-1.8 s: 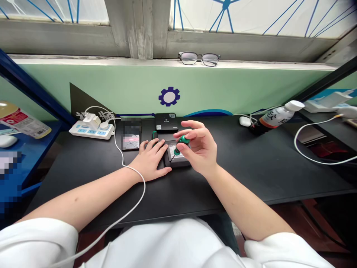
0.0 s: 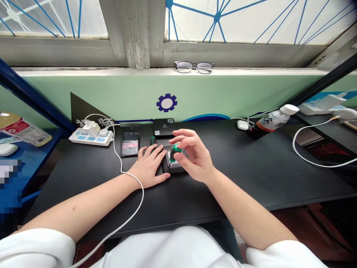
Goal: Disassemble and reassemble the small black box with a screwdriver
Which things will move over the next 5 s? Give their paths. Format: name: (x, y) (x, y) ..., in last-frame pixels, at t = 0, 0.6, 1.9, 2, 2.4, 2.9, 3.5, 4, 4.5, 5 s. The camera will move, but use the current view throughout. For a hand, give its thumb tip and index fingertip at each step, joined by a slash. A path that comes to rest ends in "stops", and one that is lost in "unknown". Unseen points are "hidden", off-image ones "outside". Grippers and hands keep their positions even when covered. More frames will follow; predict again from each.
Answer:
small black box: (175, 161) (175, 161) (176, 158) (175, 158) (170, 151) (164, 154) (188, 145) (189, 126) (192, 127) (192, 127)
small black box: (165, 127) (165, 127) (165, 127) (165, 127) (165, 127) (165, 127) (165, 127) (165, 127) (165, 128) (176, 163)
green and black screwdriver: (173, 155) (173, 158) (215, 145) stops
left hand: (168, 174)/(167, 153) (168, 173)/(167, 153) (168, 173)/(166, 154) (168, 173)/(166, 155) (168, 174)/(165, 155) (162, 169)/(165, 158) (160, 162)/(161, 154) (161, 162)/(160, 154) (156, 159)/(160, 150) (162, 166)/(161, 161)
right hand: (176, 155)/(178, 151) (174, 157)/(171, 151) (176, 146)/(186, 153) (174, 146)/(184, 152) (164, 151)/(169, 135) (160, 163)/(159, 146) (178, 155)/(183, 146) (193, 135)/(188, 130) (171, 142)/(167, 133) (172, 177)/(168, 146)

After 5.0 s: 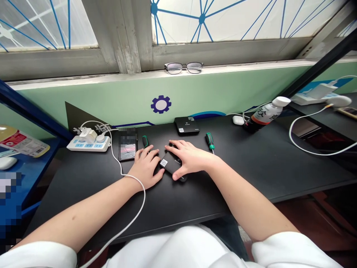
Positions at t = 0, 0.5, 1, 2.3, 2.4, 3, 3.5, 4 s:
small black box: (173, 163) (168, 162) (180, 160) stops
green and black screwdriver: (211, 145) (211, 145) (211, 145) (177, 131) (175, 132) (175, 136) stops
left hand: (161, 168)/(160, 163) (162, 171)/(162, 166) (170, 178)/(170, 152) (175, 177)/(170, 154) (175, 178)/(170, 153) (176, 178)/(170, 150) stops
right hand: (171, 178)/(165, 147) (170, 174)/(161, 152) (189, 172)/(173, 147) (175, 127)/(178, 113) (170, 130)/(173, 117) (166, 136)/(173, 127) (179, 130)/(168, 129) (170, 133)/(177, 127)

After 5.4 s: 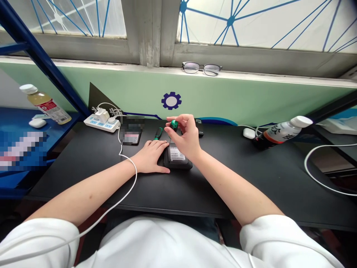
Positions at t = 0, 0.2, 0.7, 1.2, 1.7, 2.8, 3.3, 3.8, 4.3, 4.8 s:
green and black screwdriver: (173, 130) (173, 131) (175, 127) (172, 131) (173, 129) (195, 130) (196, 136) (193, 136) stops
left hand: (170, 172)/(171, 145) (170, 171)/(169, 145) (168, 160)/(170, 145) (165, 158)/(169, 151) (165, 161)/(169, 152) (162, 151)/(161, 144) (157, 148)/(155, 142) (157, 147)/(155, 140) (166, 158)/(168, 149) (173, 170)/(175, 153)
right hand: (167, 129)/(175, 123) (170, 127)/(169, 121) (170, 125)/(176, 114) (174, 128)/(168, 120) (169, 128)/(172, 115) (192, 126)/(197, 116) (196, 131)/(200, 122) (193, 133)/(197, 124) (198, 133)/(190, 125) (190, 136)/(194, 127)

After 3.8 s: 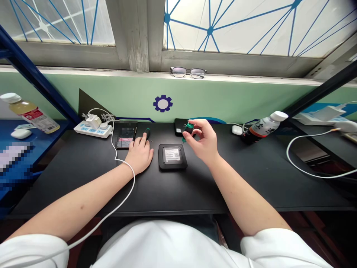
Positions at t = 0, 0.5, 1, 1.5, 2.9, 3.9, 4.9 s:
left hand: (151, 149)/(149, 143) (162, 160)/(163, 151) (169, 171)/(170, 154) (168, 166)/(170, 153) (163, 159)/(165, 154) stops
right hand: (185, 133)/(188, 123) (190, 132)/(182, 125) (182, 135)/(186, 127) (192, 130)/(184, 127) (192, 131)/(186, 124) (188, 129)/(194, 123) (189, 133)/(187, 120)

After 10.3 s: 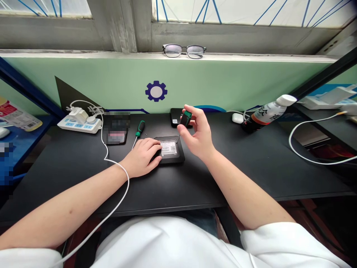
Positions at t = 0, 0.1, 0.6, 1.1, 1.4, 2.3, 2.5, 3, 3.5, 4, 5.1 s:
green and black screwdriver: (183, 124) (183, 125) (184, 124) (184, 124) (182, 125) (183, 128) (184, 126) (184, 126) (184, 125) (180, 128) (164, 142)
right hand: (179, 126)/(181, 108) (177, 127)/(180, 109) (178, 125)/(188, 106) (180, 126)/(187, 108) (177, 127)/(184, 111) (186, 124)/(184, 111) (178, 126)/(182, 115) (177, 126)/(181, 112) (181, 125)/(189, 108) (181, 127)/(191, 113) (163, 143)/(166, 126)

